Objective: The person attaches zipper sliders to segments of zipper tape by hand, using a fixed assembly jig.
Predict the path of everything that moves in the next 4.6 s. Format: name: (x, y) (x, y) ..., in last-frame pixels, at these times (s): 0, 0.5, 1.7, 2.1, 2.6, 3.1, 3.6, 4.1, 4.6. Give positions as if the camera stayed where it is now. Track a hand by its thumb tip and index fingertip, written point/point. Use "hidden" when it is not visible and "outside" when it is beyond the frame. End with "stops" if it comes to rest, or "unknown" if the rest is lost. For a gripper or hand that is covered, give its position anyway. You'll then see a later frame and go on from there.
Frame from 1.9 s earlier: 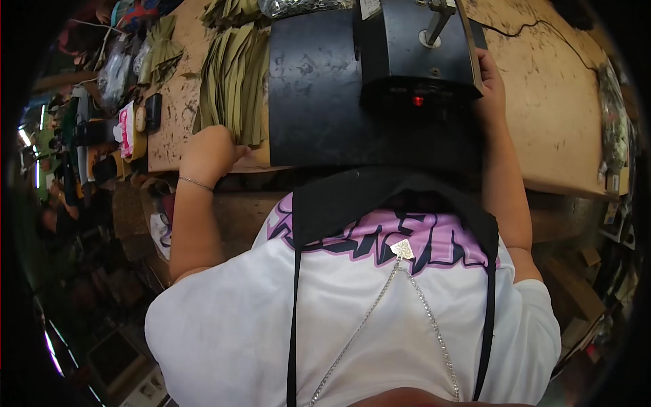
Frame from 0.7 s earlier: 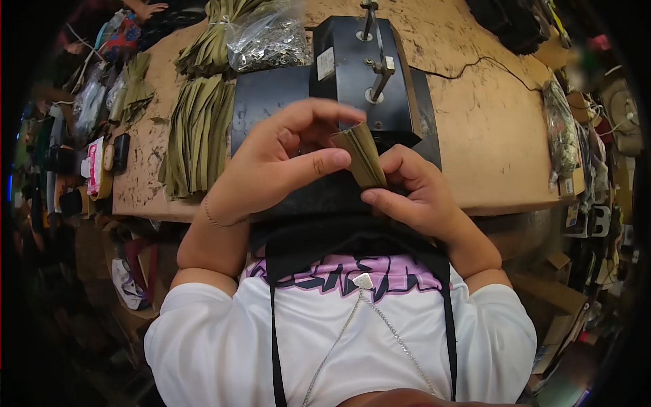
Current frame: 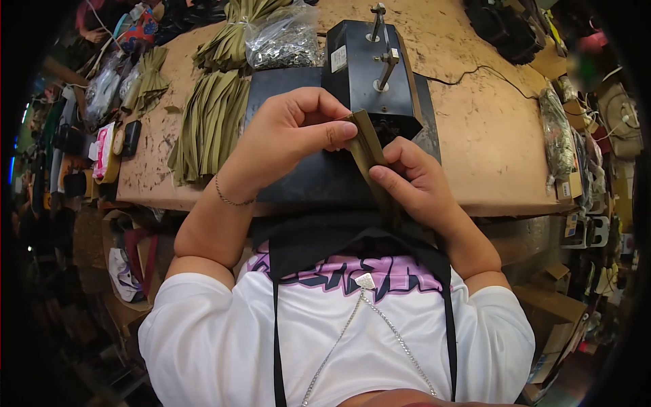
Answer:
olive green zipper tape: (375, 168) (365, 181) (365, 150) (354, 127) (394, 170) (407, 178) (393, 170) (392, 171) (391, 178)
left hand: (351, 130)/(348, 123) (354, 152)/(347, 144) (349, 125)/(350, 115) (256, 123)/(260, 118) (345, 200)/(344, 184) unknown
right hand: (374, 174)/(378, 172) (378, 149)/(374, 134) (373, 178)/(368, 154) (444, 147)/(444, 136) (416, 145)/(430, 109) (430, 162)/(427, 145) (434, 126)/(431, 122) (431, 120)/(426, 115) (426, 118)/(419, 113)

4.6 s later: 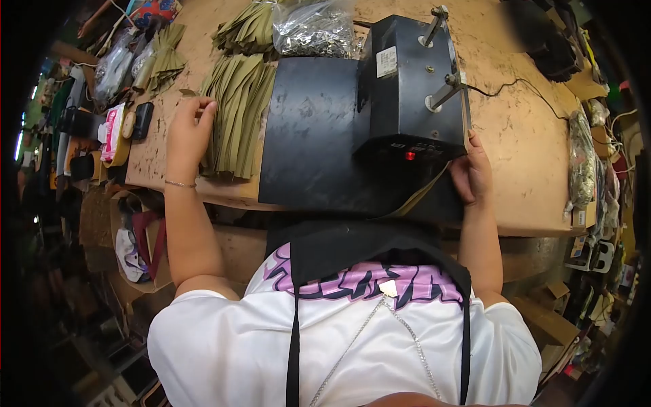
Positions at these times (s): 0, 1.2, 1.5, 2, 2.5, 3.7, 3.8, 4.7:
olive green zipper tape: (421, 193) (422, 215) (441, 211) (434, 221) (464, 199) (438, 199) (444, 201) (412, 124)
left hand: (213, 104)/(209, 104) (414, 189)/(418, 175) (429, 187)/(445, 185) (442, 198)/(439, 197) (451, 200)/(460, 195) (439, 190)/(440, 167) (446, 186)/(449, 162) (428, 40)/(430, 30)
right hand: (466, 136)/(459, 128) (441, 188)/(445, 164) (456, 176)/(457, 169) (458, 201)/(459, 201) (473, 198)/(468, 190) (457, 185)/(466, 179) (456, 186)/(462, 180) (452, 148)/(452, 148)

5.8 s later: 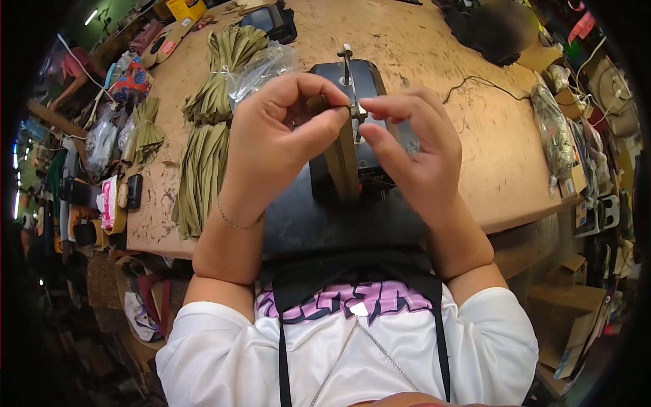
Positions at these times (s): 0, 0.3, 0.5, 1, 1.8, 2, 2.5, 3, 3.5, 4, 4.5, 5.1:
olive green zipper tape: (343, 161) (348, 168) (353, 164) (343, 162) (346, 153) (347, 160) (342, 175) (343, 155) (343, 152) (342, 156) (345, 150) (361, 206)
left hand: (338, 112)/(339, 100) (341, 135)/(347, 114) (343, 133)/(348, 114) (337, 88)/(340, 78) (329, 98)/(331, 81) (333, 130)/(338, 111) (326, 140)/(331, 119) (319, 94)/(325, 77) (331, 82)/(336, 70) (337, 80)/(343, 68) (331, 115)/(336, 101) (351, 212)/(356, 215)
right hand: (368, 125)/(374, 113) (364, 129)/(373, 128) (372, 126)/(384, 134) (385, 135)/(398, 161) (376, 145)/(391, 146) (363, 137)/(376, 125) (355, 148)/(367, 135) (360, 163)/(371, 159) (361, 162)/(373, 161) (361, 162)/(370, 158) (366, 143)/(383, 128) (373, 190)/(386, 191)

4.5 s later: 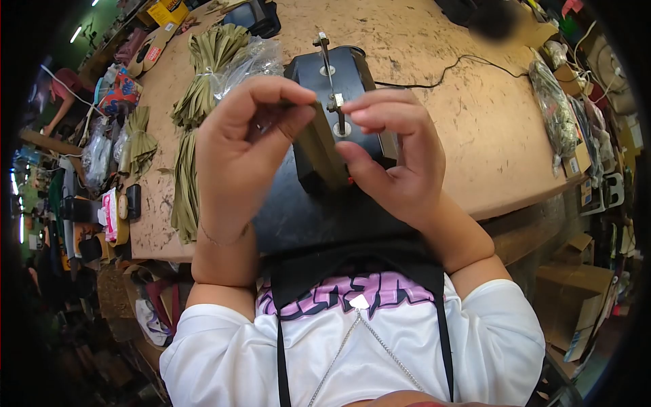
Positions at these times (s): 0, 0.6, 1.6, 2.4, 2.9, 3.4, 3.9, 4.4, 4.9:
olive green zipper tape: (320, 151) (339, 211) (320, 149) (332, 157) (341, 195) (360, 215) (360, 214) (360, 217) (350, 218)
left hand: (302, 113)/(305, 98) (330, 218)/(332, 223) (300, 86)/(298, 74) (317, 80)/(318, 72) (330, 169)/(344, 159) (337, 189)/(339, 155) (338, 187)/(332, 159) (324, 186)/(350, 184) (355, 188)/(360, 186)
right hand: (345, 140)/(358, 122) (354, 191)/(363, 196) (356, 163)/(363, 168) (356, 168)/(366, 170) (346, 176)/(347, 165) (356, 181)/(360, 183) (357, 183)/(357, 182) (357, 186)/(358, 186) (365, 175)/(377, 174)

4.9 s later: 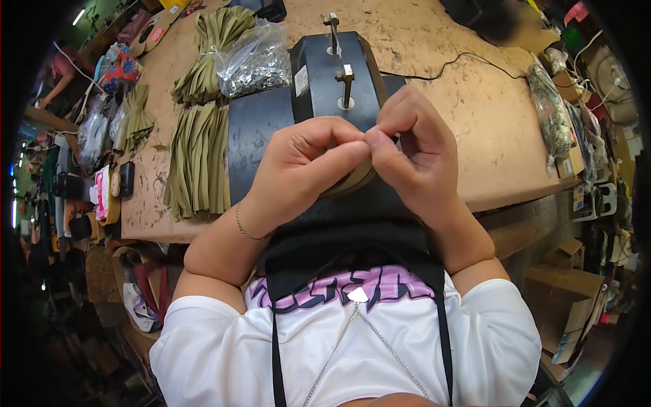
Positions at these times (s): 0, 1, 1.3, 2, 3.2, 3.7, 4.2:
olive green zipper tape: (354, 179) (360, 95) (353, 101) (346, 93) (345, 102) (357, 104) (357, 85)
left hand: (360, 150)/(365, 149) (338, 115)/(330, 93) (307, 114)/(305, 103) (325, 49)/(324, 35) (313, 58)/(304, 54) (364, 73)/(355, 64) (350, 78)/(340, 78)
right hand: (371, 138)/(382, 137) (376, 58)/(378, 46) (354, 47)/(352, 39) (360, 43)/(357, 31) (353, 43)/(352, 31) (391, 66)/(393, 50) (369, 123)/(368, 100)

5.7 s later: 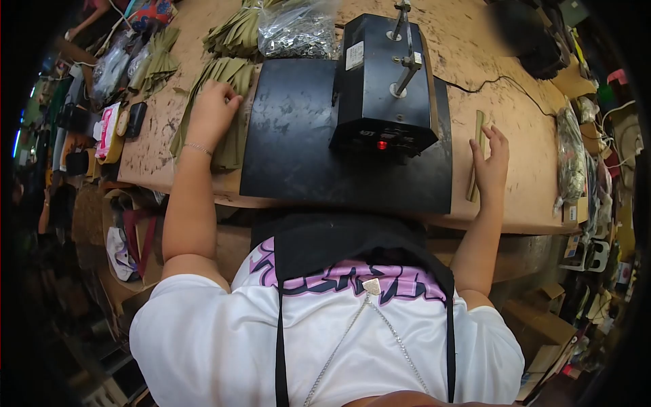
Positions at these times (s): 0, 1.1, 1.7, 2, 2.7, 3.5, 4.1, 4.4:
olive green zipper tape: hidden (384, 177) (386, 185) (409, 145) (386, 167) (375, 178) (375, 132) (380, 100)
left hand: (240, 99)/(230, 99) (376, 163)/(380, 149) (399, 154)/(395, 154) (403, 154)/(392, 143) (396, 141)/(395, 144) (386, 156)/(395, 137) (383, 75)/(387, 62) (391, 36)/(390, 28)
right hand: (476, 141)/(486, 127) (405, 161)/(403, 146) (417, 158)/(413, 160) (422, 149)/(421, 134) (417, 142)/(421, 135) (404, 165)/(406, 157) (431, 119)/(433, 135) (507, 116)/(470, 152)

